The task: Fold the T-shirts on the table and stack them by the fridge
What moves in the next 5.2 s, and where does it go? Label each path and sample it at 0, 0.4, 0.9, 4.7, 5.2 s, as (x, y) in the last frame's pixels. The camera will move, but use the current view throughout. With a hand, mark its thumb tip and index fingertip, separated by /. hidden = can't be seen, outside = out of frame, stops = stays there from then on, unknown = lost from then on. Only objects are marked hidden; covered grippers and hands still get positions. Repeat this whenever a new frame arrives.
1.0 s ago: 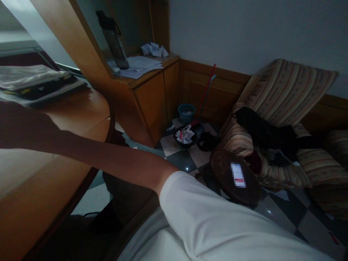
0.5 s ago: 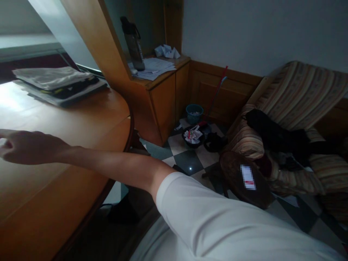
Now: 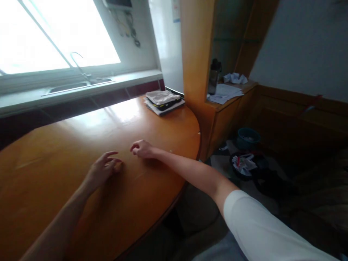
black T-shirt: (165, 106) (165, 106) (165, 106) (30, 111) (28, 145)
white T-shirt: (165, 111) (165, 111) (165, 111) (165, 111) (161, 103)
left hand: (118, 154)/(118, 153) (114, 163)/(119, 160) (116, 167)/(122, 164) (19, 119)/(29, 114) (28, 161)/(26, 158)
right hand: (134, 151)/(130, 152) (129, 155)/(124, 157) (127, 155)/(123, 157) (135, 116)/(134, 117) (154, 103)/(156, 107)

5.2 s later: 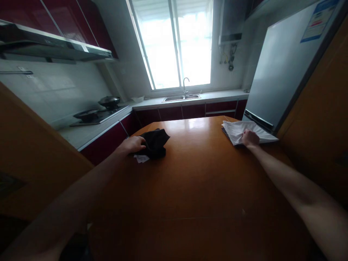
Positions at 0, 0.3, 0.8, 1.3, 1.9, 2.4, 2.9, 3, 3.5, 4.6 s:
black T-shirt: (153, 141) (140, 145) (140, 145) (140, 145) (140, 145) (140, 145) hidden hidden hidden hidden
white T-shirt: (247, 132) (219, 138) (177, 127) (150, 144) (126, 159) stops
gray T-shirt with black lettering: hidden (254, 137) (254, 137) (247, 135) (216, 140) (212, 145) (153, 138) (149, 139) (145, 135) (145, 135)
left hand: (147, 146)/(147, 143) (182, 152)/(189, 139) (143, 94)/(146, 89) (144, 154)/(146, 146) (155, 148)/(154, 143) (186, 139)/(191, 139) (144, 123)/(146, 121) (148, 141)/(149, 141) (163, 145)/(162, 138) (196, 167)/(195, 156)
right hand: (239, 130)/(239, 135) (202, 147)/(201, 148) (212, 147)/(211, 148) (240, 140)/(241, 139) (199, 157)/(197, 159) (187, 195)/(181, 197) (188, 193)/(183, 196) (190, 182)/(185, 183) (200, 162)/(196, 160) (199, 165)/(198, 156)

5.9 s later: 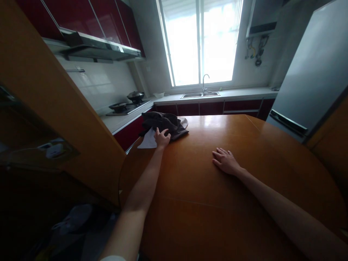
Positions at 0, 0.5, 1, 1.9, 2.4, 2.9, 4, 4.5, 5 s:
gray T-shirt with black lettering: (165, 125) (165, 125) (165, 125) (187, 139) (191, 140) (220, 145) (220, 146) (219, 142) (234, 142)
left hand: (170, 134)/(167, 129) (172, 137)/(168, 131) (176, 137)/(174, 134) (188, 142)/(188, 136) (177, 140)/(178, 138) (207, 156)/(210, 147) (201, 149)/(205, 147) (196, 147)/(196, 141) (197, 133)/(198, 130)
right hand: (213, 160)/(213, 153) (213, 160)/(213, 153) (213, 160)/(213, 153) (219, 154)/(217, 146) (222, 156)/(218, 158) (266, 152)/(260, 147) (233, 140)/(233, 144) (247, 132)/(240, 128) (271, 126)/(263, 123)

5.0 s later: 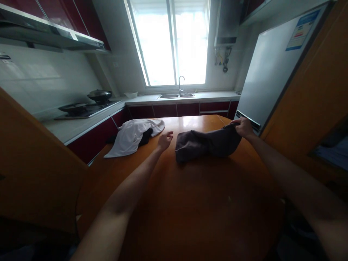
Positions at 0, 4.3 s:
gray T-shirt with black lettering: (208, 143) (203, 154)
left hand: (174, 137)/(175, 133) (170, 124)/(171, 122)
right hand: (236, 127)/(230, 124) (220, 117)/(219, 118)

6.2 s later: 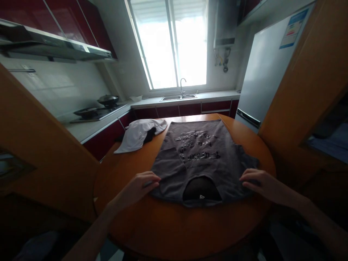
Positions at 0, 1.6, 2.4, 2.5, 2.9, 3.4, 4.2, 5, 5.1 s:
left hand: (159, 183)/(162, 182) (149, 153)/(148, 148) (170, 147)/(169, 143) (169, 147)/(166, 144) (179, 133)/(176, 130) (180, 124)/(176, 122) (194, 158)/(198, 146) (200, 187)/(204, 167) (202, 193)/(205, 171)
right hand: (244, 182)/(241, 182) (285, 158)/(292, 156) (218, 139)/(222, 135) (220, 140)/(227, 137) (214, 130)/(219, 127) (212, 122)/(217, 119) (197, 151)/(195, 143) (201, 158)/(199, 151) (202, 157)/(199, 150)

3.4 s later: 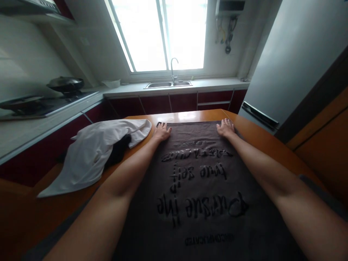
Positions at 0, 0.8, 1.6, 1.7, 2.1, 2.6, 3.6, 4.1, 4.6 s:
gray T-shirt with black lettering: (200, 188) (200, 188) (200, 188) (200, 188) (200, 188) (200, 188) (200, 188) (200, 188) (205, 181)
left hand: (171, 128)/(166, 123) (202, 218)/(207, 187) outside outside outside/(207, 246) outside/(193, 230) (174, 256)/(174, 222) (166, 244)/(168, 221) (92, 207)/(89, 196)
right hand: (218, 124)/(224, 120) (204, 191)/(199, 171) (222, 236)/(212, 206) (220, 225)/(211, 199) (210, 237)/(202, 209) (202, 251)/(198, 216) (202, 249)/(198, 215) unknown

